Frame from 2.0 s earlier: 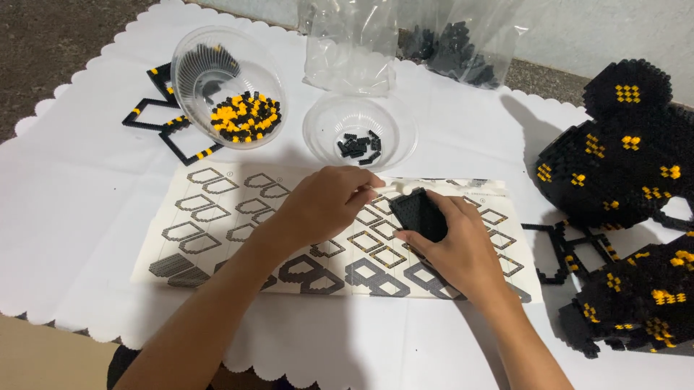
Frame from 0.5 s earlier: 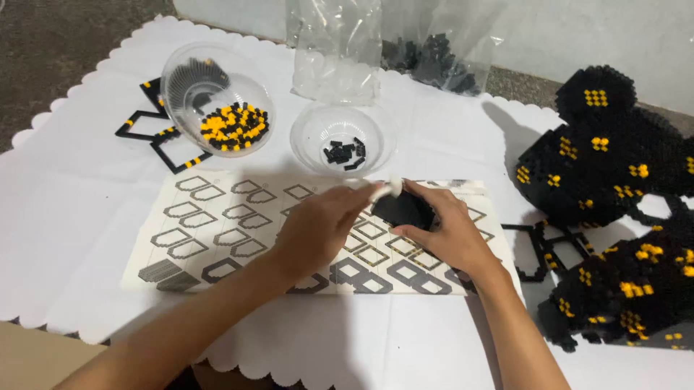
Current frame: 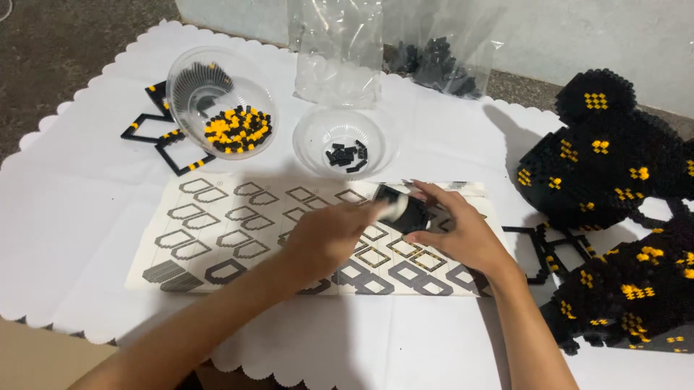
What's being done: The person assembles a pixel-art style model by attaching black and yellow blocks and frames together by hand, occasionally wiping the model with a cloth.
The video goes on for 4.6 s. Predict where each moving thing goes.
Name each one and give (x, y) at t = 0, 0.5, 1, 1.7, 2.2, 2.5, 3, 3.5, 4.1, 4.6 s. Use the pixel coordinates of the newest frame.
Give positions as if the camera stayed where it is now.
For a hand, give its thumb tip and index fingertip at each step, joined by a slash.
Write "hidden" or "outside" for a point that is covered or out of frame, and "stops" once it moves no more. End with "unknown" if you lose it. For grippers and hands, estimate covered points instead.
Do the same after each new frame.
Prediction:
small white plastic mallet: (393, 208) (385, 213) (400, 201) (396, 220) (389, 214) (389, 216) (395, 223) (383, 203) (364, 185) (366, 200)
black studded block plate assembly: (403, 211) (395, 207) (396, 210) (390, 207) (389, 210) (386, 212) (385, 211) (383, 222) (389, 213) (390, 211)
left hand: (368, 217)/(390, 200) (359, 220)/(378, 210) (375, 214)/(399, 193) (377, 221)/(394, 212) (375, 221)/(377, 211) (376, 223)/(375, 214) (380, 226)/(383, 220) (372, 207)/(371, 213) (348, 193)/(358, 182) (352, 203)/(360, 200)
right hand: (408, 241)/(415, 182) (401, 237)/(409, 184) (406, 242)/(410, 192) (404, 237)/(408, 188) (399, 241)/(405, 187) (395, 246)/(400, 188) (392, 246)/(399, 187) (393, 259)/(401, 191) (392, 247)/(399, 189) (395, 244)/(401, 186)

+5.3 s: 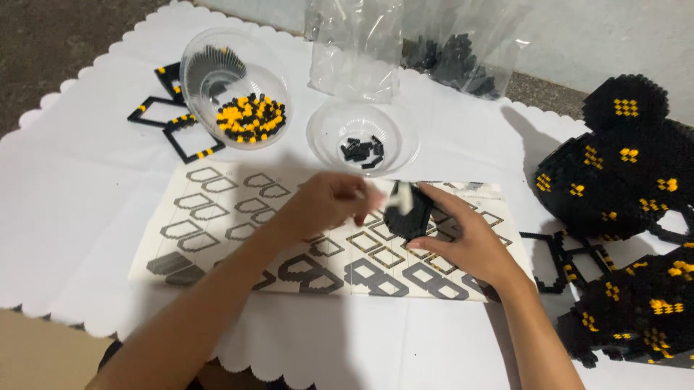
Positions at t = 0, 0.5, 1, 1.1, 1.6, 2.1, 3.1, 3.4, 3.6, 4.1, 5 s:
small white plastic mallet: (393, 200) (389, 223) (398, 220) (394, 196) (402, 211) (406, 213) (389, 204) (394, 192) (395, 185) (402, 201) (387, 185)
black studded block plate assembly: (408, 211) (409, 213) (410, 212) (411, 214) (414, 213) (413, 216) (415, 215) (415, 215) (418, 222) (421, 219) (414, 217)
left hand: (370, 204)/(375, 209) (372, 226)/(372, 228) (381, 217)/(379, 230) (379, 201)/(383, 200) (385, 213)/(393, 211) (388, 212)/(394, 217) (388, 220)/(382, 203) (395, 213)/(389, 196) (389, 203)/(390, 194) (406, 229)/(409, 197) (395, 213)/(394, 186)
right hand: (407, 245)/(418, 184) (411, 247)/(421, 187) (410, 247)/(421, 186) (412, 247)/(425, 186) (421, 241)/(427, 188) (423, 231)/(422, 191) (413, 240)/(433, 177) (417, 232)/(443, 167) (419, 225)/(441, 172) (419, 226)/(443, 188) (400, 229)/(411, 204)

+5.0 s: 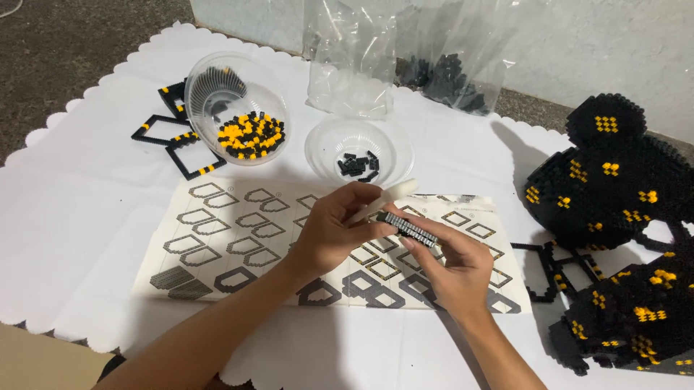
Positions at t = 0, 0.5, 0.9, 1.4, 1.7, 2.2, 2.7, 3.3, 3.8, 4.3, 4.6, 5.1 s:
small white plastic mallet: (382, 199) (390, 208) (385, 200) (381, 192) (381, 188) (391, 212) (382, 198) (372, 189) (366, 191) (367, 189) (383, 206) (362, 178)
black studded block plate assembly: (408, 230) (408, 231) (402, 228) (401, 224) (400, 229) (400, 229) (407, 230) (401, 221) (399, 223) (401, 219) (416, 219) (394, 220)
left hand: (390, 227)/(388, 200) (386, 231)/(387, 207) (391, 230)/(391, 205) (391, 223)/(395, 209) (384, 214)/(391, 207) (395, 236)/(400, 207) (383, 225)/(390, 205) (384, 219)/(387, 207) (379, 223)/(385, 204) (382, 220)/(386, 204) (385, 221)/(388, 200) (379, 203)/(377, 197)
right hand: (395, 242)/(404, 218) (405, 244)/(412, 227) (401, 242)/(406, 218) (413, 238)/(415, 225) (404, 245)/(417, 221) (407, 240)/(408, 226) (407, 241)/(404, 221) (406, 242)/(413, 210) (413, 241)/(418, 222) (417, 235)/(421, 215) (418, 230)/(422, 212) (413, 228)/(418, 197)

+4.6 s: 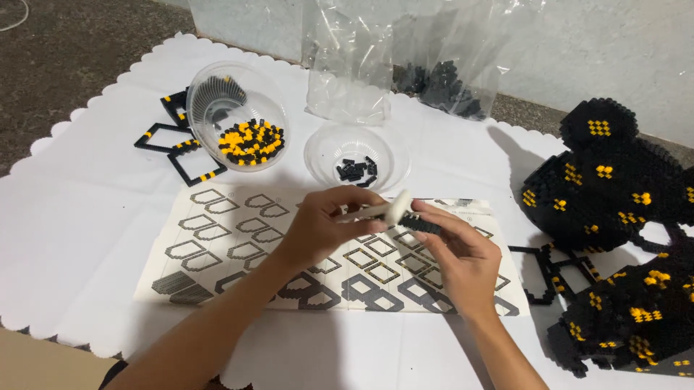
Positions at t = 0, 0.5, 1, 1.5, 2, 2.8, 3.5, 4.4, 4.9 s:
small white plastic mallet: (381, 210) (360, 183) (373, 183) (388, 223) hidden hidden hidden hidden hidden
black studded block plate assembly: (413, 222) (392, 224) (404, 218) (437, 223) (403, 242) (394, 235) (402, 230) stops
left hand: (383, 225)/(386, 204) (377, 208)/(376, 202) (366, 195)/(374, 198) (370, 233)/(378, 225) (389, 228)/(387, 220) (372, 222)/(375, 227) (374, 220)/(383, 220) (377, 224)/(383, 210) (377, 227)/(384, 215)
right hand: (415, 233)/(419, 216) (411, 231)/(415, 201) (432, 221)/(429, 196) (460, 211)/(455, 189) (412, 229)/(417, 200) (418, 231)/(416, 212) (432, 224)/(422, 212) (433, 220)/(424, 208) (428, 221)/(421, 209)

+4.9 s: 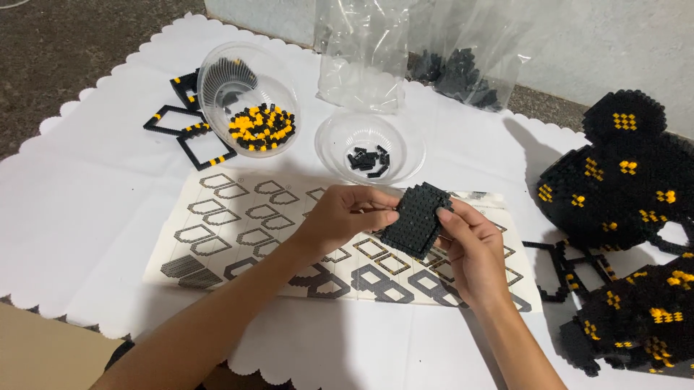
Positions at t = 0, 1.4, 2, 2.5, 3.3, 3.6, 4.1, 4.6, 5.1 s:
black studded block plate assembly: (416, 220) (399, 236) (404, 215) (469, 186) (447, 196) (431, 200) (409, 220) (410, 221) (416, 218)
left hand: (390, 217)/(398, 204) (395, 217)/(394, 209) (390, 198)/(396, 191) (369, 184)/(370, 168) (406, 239)/(406, 215) (392, 208)/(396, 205) (381, 198)/(389, 189) (384, 201)/(389, 188) (388, 211)/(388, 194)
right hand: (443, 212)/(435, 200) (426, 221)/(415, 217) (424, 222)/(412, 220) (467, 202)/(463, 199) (430, 217)/(449, 202) (426, 218)/(432, 200) (432, 216)/(413, 211) (434, 216)/(424, 215) (437, 213)/(429, 216)

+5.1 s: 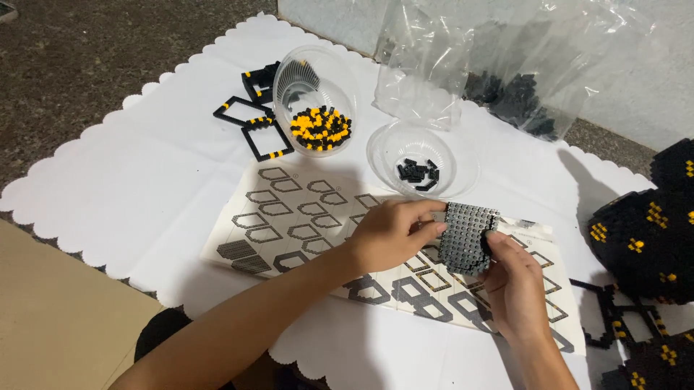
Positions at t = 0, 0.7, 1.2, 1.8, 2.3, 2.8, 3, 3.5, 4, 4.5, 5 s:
black studded block plate assembly: (468, 238) (458, 240) (457, 241) (459, 241) (464, 239) (466, 240) (469, 238) (469, 236) (484, 224) (493, 222) (486, 224)
black block frame with yellow accents: (243, 112) (243, 112) (243, 112) (243, 112) (243, 112) (248, 109) (246, 109) (266, 42) (487, 201) (489, 199) (483, 204)
left hand: (441, 227)/(442, 210) (438, 225)/(439, 211) (439, 225)/(439, 210) (437, 225)/(438, 212) (395, 147)/(395, 156) (263, 127)/(259, 110) (256, 128)/(262, 114) (242, 69)/(203, 30) (460, 204)/(456, 177) (465, 221)/(454, 189) (462, 236)/(462, 187)
right hand: (490, 237)/(481, 238) (477, 244)/(472, 240) (477, 245)/(474, 244) (478, 244)/(478, 247) (482, 243)/(484, 243) (483, 241)/(481, 241) (486, 241)/(484, 244) (489, 240)/(484, 241) (503, 234)/(513, 208) (505, 239)/(532, 201) (511, 235)/(519, 216)

